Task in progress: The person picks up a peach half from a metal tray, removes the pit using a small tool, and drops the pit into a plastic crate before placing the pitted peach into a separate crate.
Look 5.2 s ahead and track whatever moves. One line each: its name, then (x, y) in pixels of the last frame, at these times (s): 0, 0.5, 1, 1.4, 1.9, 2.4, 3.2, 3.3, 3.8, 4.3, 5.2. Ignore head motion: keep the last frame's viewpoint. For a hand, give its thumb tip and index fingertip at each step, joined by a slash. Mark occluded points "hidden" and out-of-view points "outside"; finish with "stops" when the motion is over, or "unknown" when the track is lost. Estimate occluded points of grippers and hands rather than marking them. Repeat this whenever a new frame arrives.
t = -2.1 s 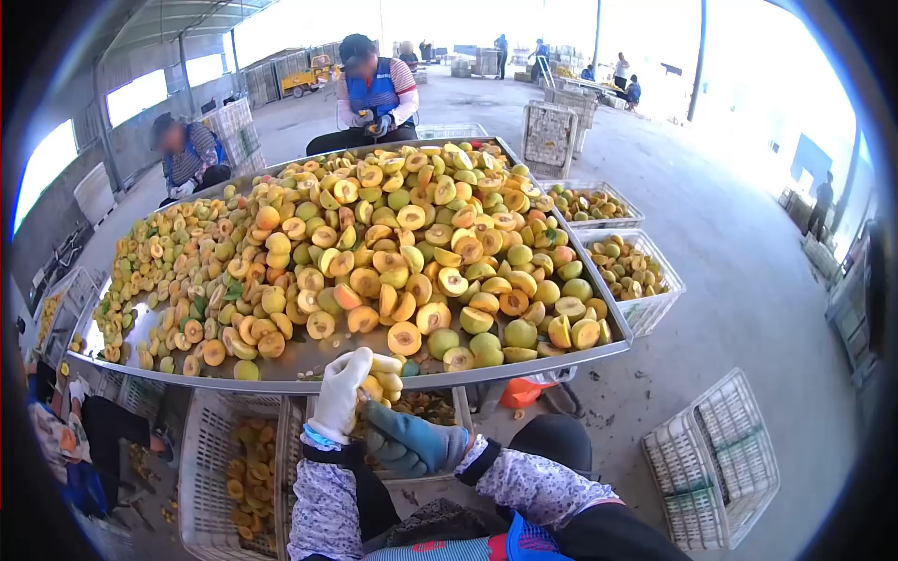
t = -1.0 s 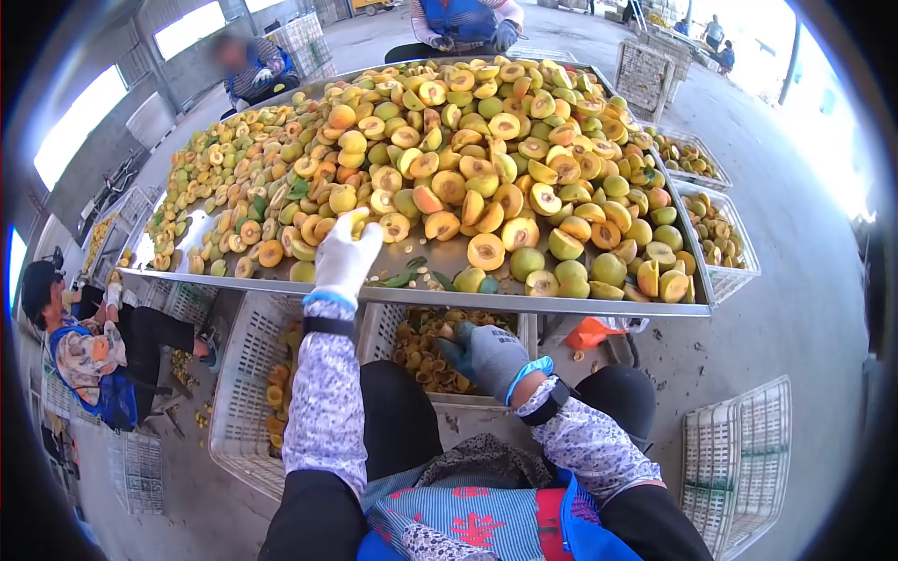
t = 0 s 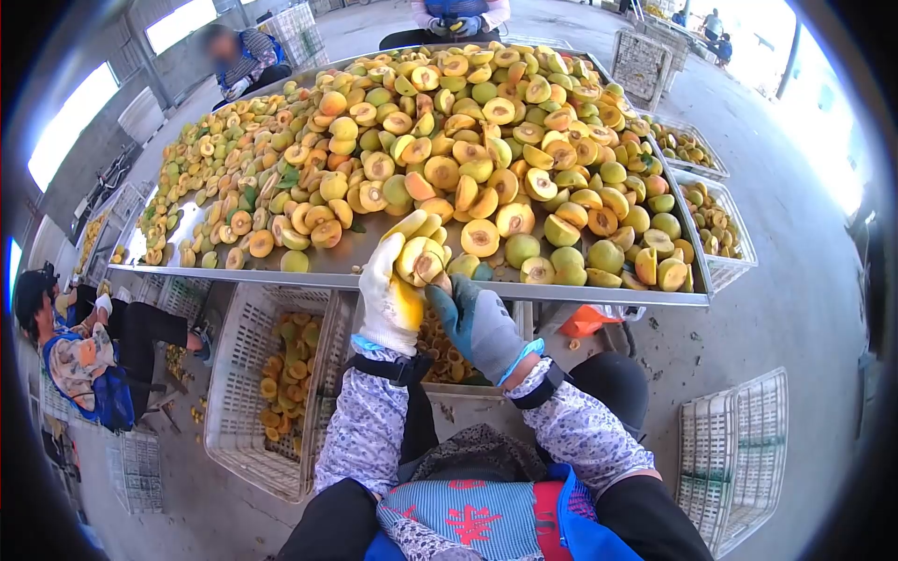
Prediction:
small metal pitting tool: (436, 276) (429, 294) (435, 284) (429, 295) (431, 295) (440, 308) (426, 310) (422, 309) (449, 312) (442, 317) (433, 264)
yellow peach half: (421, 261) (421, 277) (418, 269) (417, 280) (422, 281) (433, 292) (421, 291) (424, 287) (266, 283) hidden hidden
yellow peach half: (436, 209) (436, 209) (436, 209) (436, 209) (436, 209) (436, 209) (436, 209) (436, 209) (436, 209) (435, 201) (419, 246)
left hand: (390, 235)/(418, 218) (393, 239)/(424, 247) (386, 235)/(425, 230) (380, 243)/(427, 245) (378, 245)/(426, 250) (423, 234)/(456, 260) (434, 242)/(455, 282) (420, 231)/(442, 259) (274, 265)/(278, 269) (444, 217)/(439, 198) (391, 223)/(423, 209)
right hand: (432, 293)/(445, 297) (418, 308)/(421, 309) (428, 299)/(431, 301) (422, 312)/(432, 308) (428, 312)/(434, 307) (434, 322)/(442, 321) (427, 308)/(444, 357) (429, 315)/(440, 360) (446, 322)/(457, 324) (439, 331)/(452, 330) (431, 279)/(440, 284)

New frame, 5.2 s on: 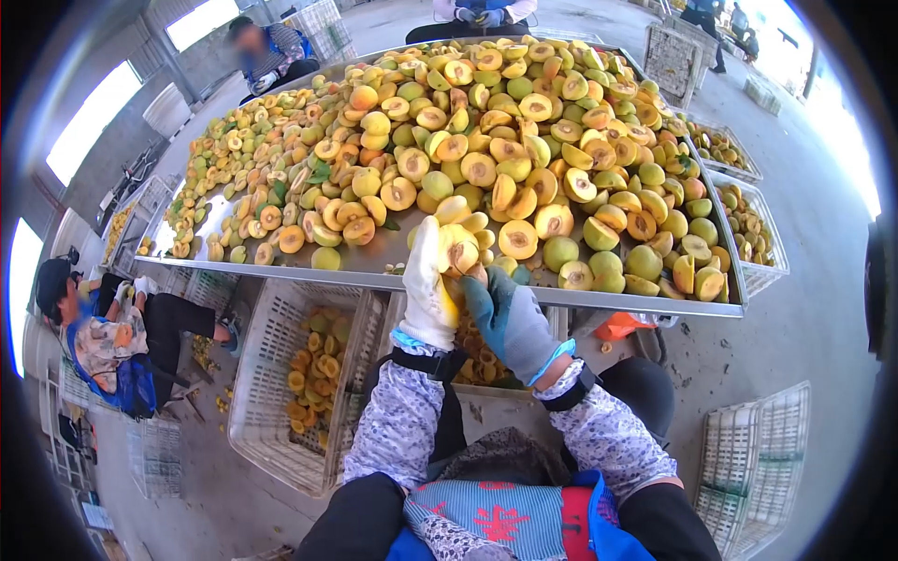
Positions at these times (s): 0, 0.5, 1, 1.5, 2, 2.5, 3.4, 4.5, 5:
small metal pitting tool: (471, 268) (462, 278) (460, 295) (450, 300) (463, 309) (481, 338) (479, 318) (475, 272) (471, 282)
yellow peach half: (457, 250) (449, 260) (454, 275) (449, 285) (473, 293) (313, 281) hidden hidden hidden
yellow peach half: hidden (454, 214) (454, 214) (454, 214) (454, 214) (454, 214) (467, 215) (459, 258) (457, 267)
left hand: (428, 225)/(461, 210) (416, 232)/(455, 222) (423, 238)/(464, 243) (428, 235)/(465, 261) (460, 241)/(484, 287) (278, 257)/(296, 249) (479, 245)/(482, 209) (424, 235)/(462, 214) (421, 238)/(461, 225)
right hand: (469, 284)/(477, 288) (457, 291)/(465, 292) (446, 308)/(438, 316) (454, 305)/(460, 358) (472, 312)/(479, 366) (474, 350)/(491, 354) (478, 333)/(491, 329) (469, 287)/(475, 296) (467, 300)/(476, 301)

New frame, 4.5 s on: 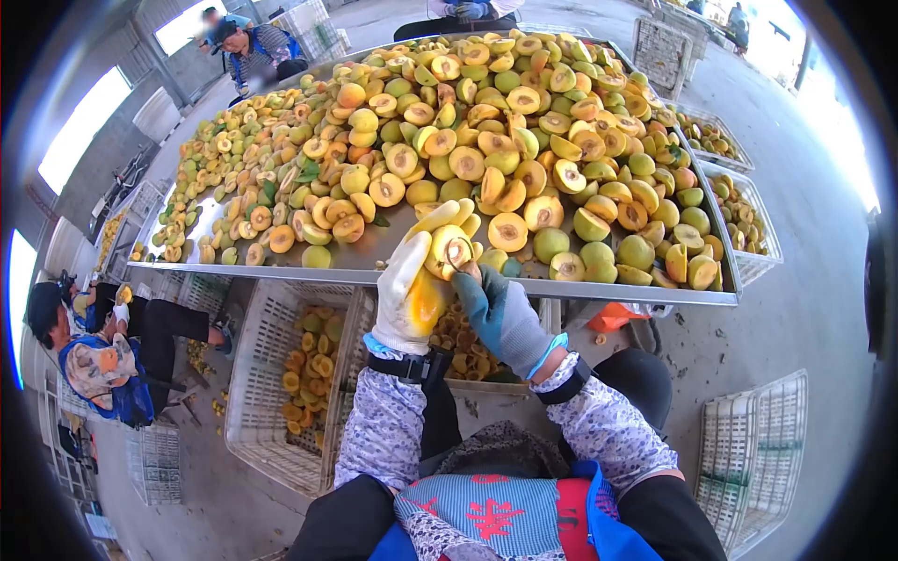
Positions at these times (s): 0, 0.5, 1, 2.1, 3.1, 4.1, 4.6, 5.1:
small metal pitting tool: (464, 265) (461, 276) (454, 283) (458, 300) (451, 304) (467, 308) (475, 297) (467, 269)
yellow peach half: (448, 251) (446, 261) (436, 268) (451, 285) (444, 285) (362, 235) hidden hidden
yellow peach half: hidden hidden hidden hidden hidden hidden (393, 220) (451, 257)
left hand: (411, 229)/(450, 207) (408, 232)/(449, 218) (413, 232)/(441, 224) (423, 229)/(469, 265) (439, 226)/(470, 280) (377, 224)/(360, 232) (407, 209)/(402, 199) (418, 229)/(452, 217)
right hand: (459, 281)/(465, 290) (457, 294)/(466, 294) (451, 301)/(457, 296) (448, 315)/(443, 314) (464, 308)/(470, 360) (467, 318)/(482, 321) (472, 307)/(476, 299) (460, 282)/(462, 292)

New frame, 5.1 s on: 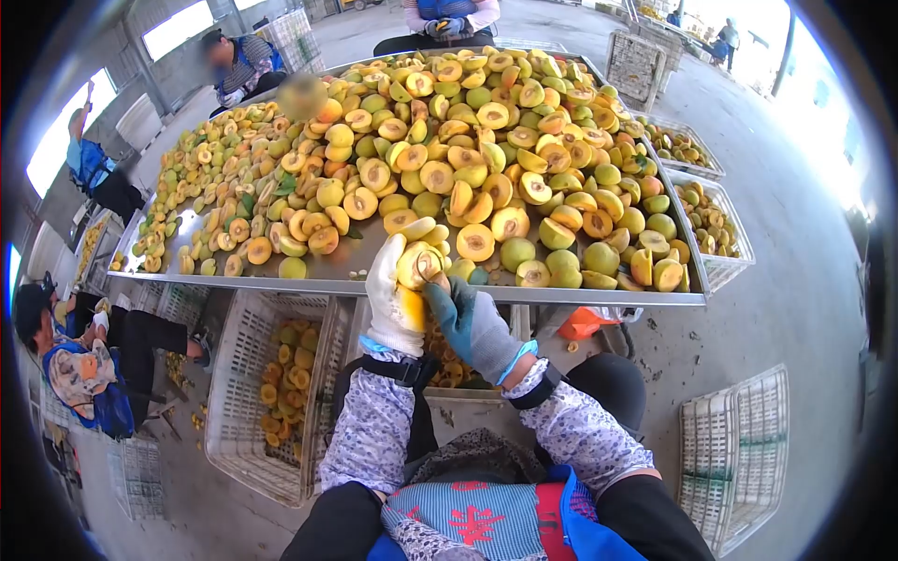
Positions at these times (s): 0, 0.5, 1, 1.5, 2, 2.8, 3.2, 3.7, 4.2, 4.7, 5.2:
small metal pitting tool: (435, 276) (425, 298) (426, 288) (433, 298) (428, 296) (425, 306) (449, 335) (445, 310) (449, 269) (434, 281) (427, 296)
yellow peach half: (420, 265) (419, 279) (425, 276) (437, 276) (428, 280) (427, 294) (305, 293) hidden hidden hidden hidden
yellow peach half: (400, 222) (400, 222) (400, 222) (400, 222) (400, 222) (400, 222) (400, 222) (403, 219) (432, 258) (420, 267) (419, 279)
left hand: (389, 239)/(421, 227) (395, 230)/(430, 247) (403, 229)/(438, 247) (426, 227)/(455, 251) (426, 234)/(462, 256) (414, 239)/(457, 263) (273, 254)/(306, 245) (414, 220)/(390, 201) (409, 242)/(423, 224) (380, 236)/(423, 221) (397, 240)/(427, 243)
right hand: (428, 289)/(431, 299) (416, 304)/(407, 325) (429, 296)/(427, 350) (433, 294)/(432, 348) (437, 298)/(433, 354) (434, 313)/(444, 362) (443, 346)/(462, 349) (440, 323)/(451, 320) (442, 279)/(445, 288) (428, 294)/(438, 296) (417, 304)/(413, 320)

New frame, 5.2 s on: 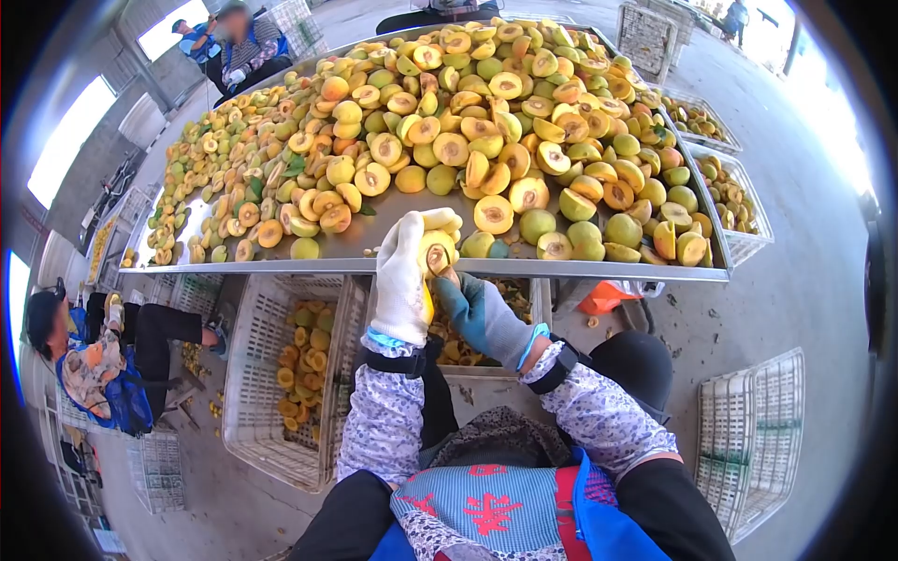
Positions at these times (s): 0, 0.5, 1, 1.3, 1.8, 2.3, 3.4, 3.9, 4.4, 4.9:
small metal pitting tool: (445, 271) (450, 243) (448, 277) (447, 285) (449, 285) (452, 292) (457, 294) (457, 281) (457, 294) (459, 295)
yellow peach half: (436, 254) (440, 237) (436, 260) (438, 267) (442, 270) (442, 276) (453, 275) (445, 265) (449, 279) (453, 281)
left hand: (412, 213)/(443, 215) (402, 215)/(431, 192) (396, 222)/(447, 221) (403, 223)/(449, 232) (411, 221)/(456, 234) (421, 227)/(463, 230) (436, 223)/(472, 228) (401, 226)/(457, 227) (412, 230)/(459, 244) (415, 233)/(460, 246)
right hand: (435, 280)/(431, 297) (452, 259)/(441, 299) (440, 291)/(450, 298) (441, 299)/(445, 306) (441, 295)/(433, 321) (449, 308)/(459, 310) (446, 304)/(441, 320) (448, 297)/(443, 302) (450, 309)/(459, 317) (452, 308)/(448, 314)

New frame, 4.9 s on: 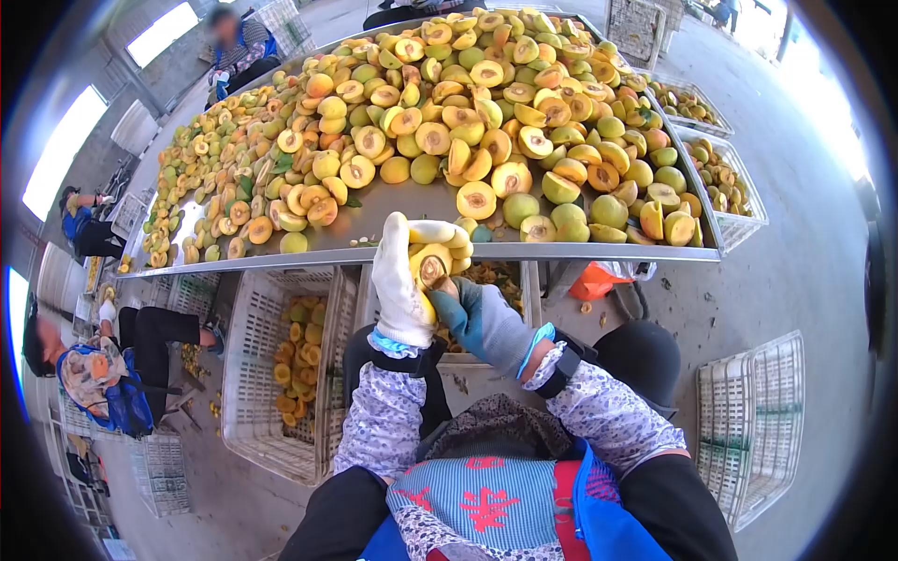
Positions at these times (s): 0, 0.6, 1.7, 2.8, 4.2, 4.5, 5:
small metal pitting tool: (441, 280) (444, 280) (438, 281) (438, 283) (423, 284) (432, 289) (409, 286)
yellow peach half: (431, 265) (435, 266) (427, 264) (420, 272) (415, 278) (437, 274) (422, 271)
left hand: (391, 219)/(437, 230) (396, 220)/(444, 231) (399, 216)/(414, 202) (401, 226)/(430, 215) (398, 226)/(430, 212) (434, 225)/(457, 219) (403, 221)/(428, 204)
right hand: (433, 293)/(431, 300) (436, 294)/(434, 300) (430, 293)/(430, 300) (430, 300)/(443, 294) (429, 287)/(439, 347) (435, 289)/(445, 345) (419, 295)/(437, 348)

